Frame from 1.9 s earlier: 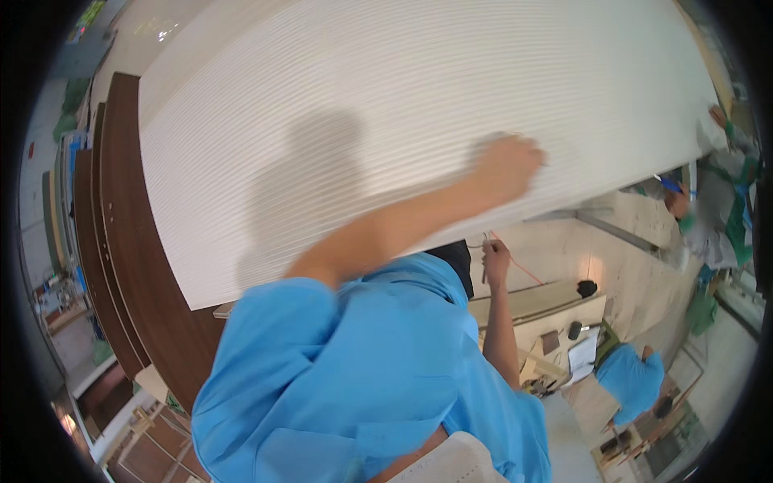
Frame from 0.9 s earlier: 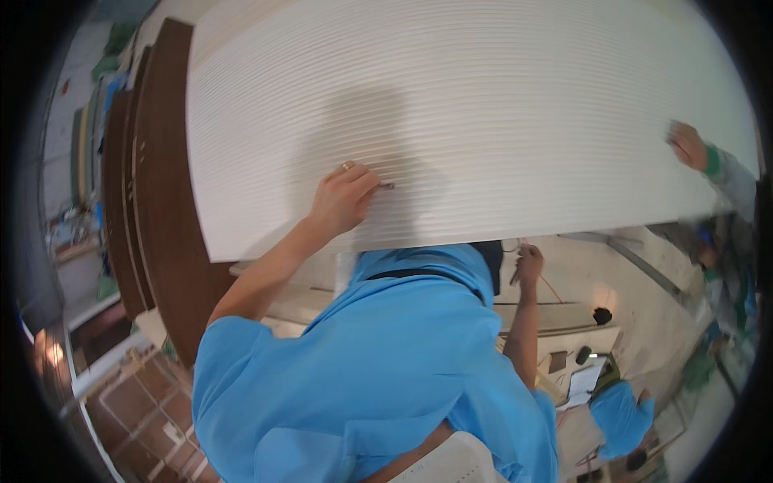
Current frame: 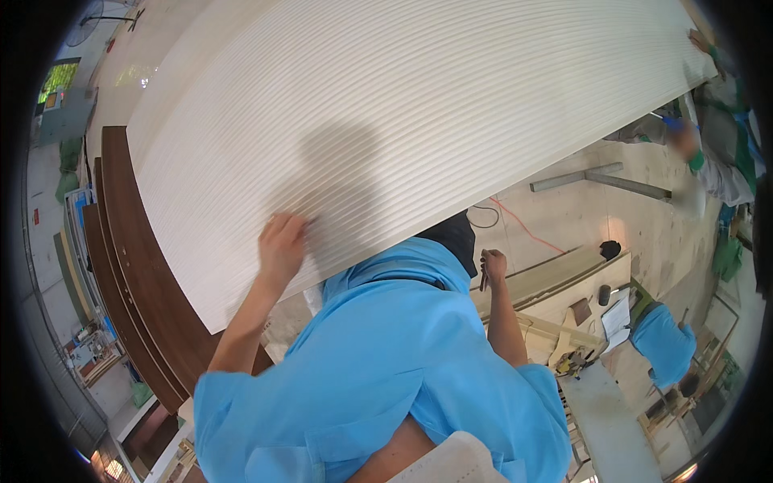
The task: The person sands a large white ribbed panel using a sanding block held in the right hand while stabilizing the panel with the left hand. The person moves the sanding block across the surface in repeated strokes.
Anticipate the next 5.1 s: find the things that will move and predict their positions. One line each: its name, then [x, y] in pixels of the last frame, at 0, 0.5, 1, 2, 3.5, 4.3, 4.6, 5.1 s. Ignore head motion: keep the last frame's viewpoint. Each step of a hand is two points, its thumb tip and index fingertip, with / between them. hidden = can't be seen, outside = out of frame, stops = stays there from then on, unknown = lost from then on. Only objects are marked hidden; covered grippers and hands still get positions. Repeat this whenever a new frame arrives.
narrow folded sandpaper strip: [310, 221] [304, 220] [299, 218] [310, 216] hidden hidden hidden [290, 218]
folded purple-brown sandpaper piece: [484, 275] [496, 258] [497, 259] [532, 238] [490, 276] [487, 268] [497, 280] [496, 256]
left hand: [308, 220]/[312, 218] [528, 113]/[539, 108] [303, 223]/[304, 217] [306, 224]/[304, 215] [532, 93]/[537, 90] [409, 149]/[417, 145] [495, 117]/[506, 113] [295, 217]/[294, 213]
right hand: [483, 249]/[482, 253] [498, 233]/[496, 237] [491, 234]/[491, 239] [536, 209]/[533, 213] [495, 250]/[492, 254] [490, 243]/[488, 247] [503, 253]/[500, 259] [494, 230]/[493, 235]

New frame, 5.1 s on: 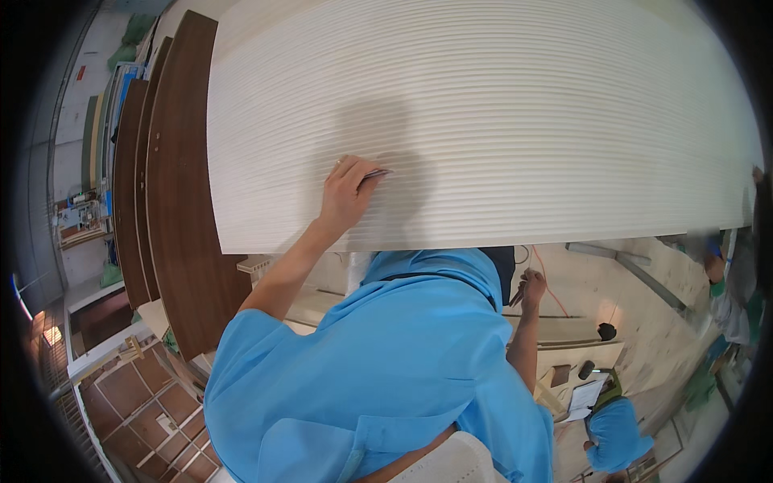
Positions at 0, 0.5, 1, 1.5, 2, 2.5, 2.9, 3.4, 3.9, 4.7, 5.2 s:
narrow folded sandpaper strip: [374, 174] [475, 164] [610, 170] [411, 168] [597, 165] [441, 167] [605, 166] [384, 175] [491, 263] [464, 236] [319, 261]
folded purple-brown sandpaper piece: [519, 292] [508, 304] [507, 317] [510, 300] [575, 283] [527, 269] [527, 286] [534, 288] [515, 240] [489, 253] [562, 126]
left hand: [379, 175]/[381, 171] [471, 165]/[476, 164] [595, 162]/[604, 165] [405, 169]/[410, 167] [577, 160]/[584, 160] [434, 169]/[443, 167] [589, 164]/[599, 165] [381, 173]/[393, 170] [495, 269]/[501, 259] [492, 268]/[482, 240] [337, 268]/[329, 258]
right hand: [528, 268]/[524, 272] [520, 282]/[516, 285] [522, 296]/[517, 299] [520, 278]/[516, 281] [590, 260]/[584, 263] [536, 244]/[532, 248] [536, 262]/[532, 266] [545, 262]/[540, 267] [550, 203]/[512, 203] [499, 228]/[486, 219] [562, 134]/[565, 126]

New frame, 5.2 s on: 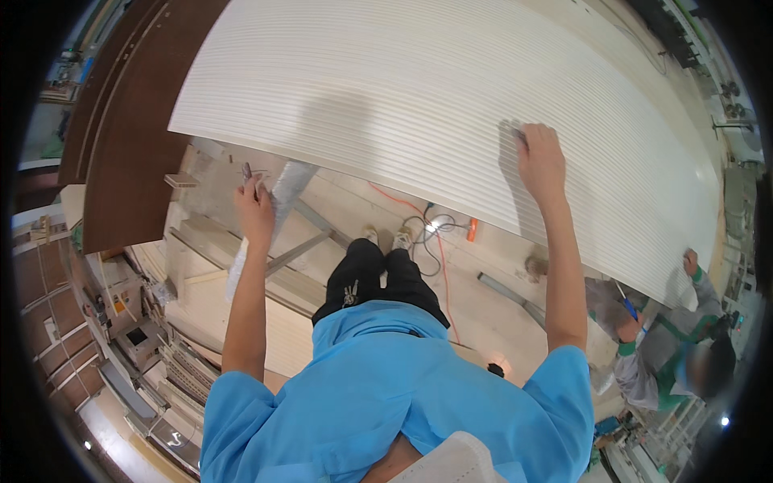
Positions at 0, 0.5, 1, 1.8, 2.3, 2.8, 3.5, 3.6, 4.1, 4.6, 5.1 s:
narrow folded sandpaper strip: [249, 175] [254, 178] [244, 187] [248, 72] [251, 68] [250, 73] [250, 74] [251, 73] [252, 68] [260, 74] [262, 74]
folded purple-brown sandpaper piece: [519, 134] [501, 135] [339, 97] [494, 145] [493, 146] hidden hidden hidden [508, 148] [396, 105] [518, 153]
left hand: [263, 188]/[259, 177] [263, 189]/[266, 179] [247, 193]/[248, 183] [265, 82]/[261, 70] [267, 78]/[263, 67] [267, 84]/[262, 72] [269, 85]/[264, 75] [270, 86]/[264, 75] [270, 78]/[264, 68] stops
right hand: [516, 140]/[521, 135] [505, 142]/[505, 136] [353, 109]/[346, 102] [495, 148]/[498, 141] [490, 149]/[493, 142] [389, 121]/[380, 113] [344, 111]/[337, 107] [412, 127]/[403, 122] [509, 152]/[510, 146] [405, 111]/[399, 105] [510, 151]/[504, 143]

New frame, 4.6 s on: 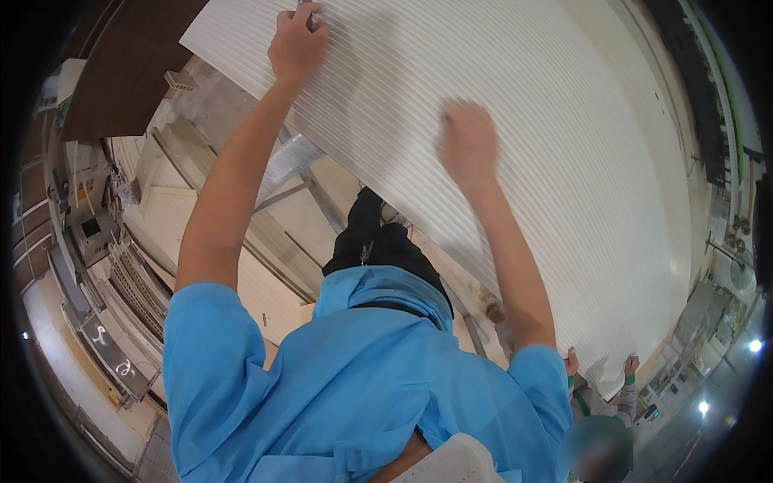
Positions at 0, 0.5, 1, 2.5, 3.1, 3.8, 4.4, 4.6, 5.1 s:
narrow folded sandpaper strip: [308, 12] [310, 14] [302, 6] [487, 225] [484, 241] [484, 226] [485, 224] [489, 225] [287, 22]
folded purple-brown sandpaper piece: [444, 117] [535, 220] hidden [507, 251] [501, 255] [504, 240] [507, 234] [511, 234] [524, 206]
left hand: [321, 22]/[319, 8] [324, 22]/[322, 7] [319, 23]/[317, 8] [492, 257]/[489, 244] [487, 268]/[483, 258] [489, 243]/[484, 244] [488, 241]/[486, 242] [489, 243]/[485, 244] [301, 28]/[302, 30]
right hand: [450, 127]/[447, 120] [529, 214]/[527, 204] [479, 158]/[476, 151] [521, 255]/[516, 250] [510, 248]/[503, 246] [511, 235]/[502, 235] [511, 227]/[503, 226] [517, 231]/[508, 228] [525, 219]/[528, 213]

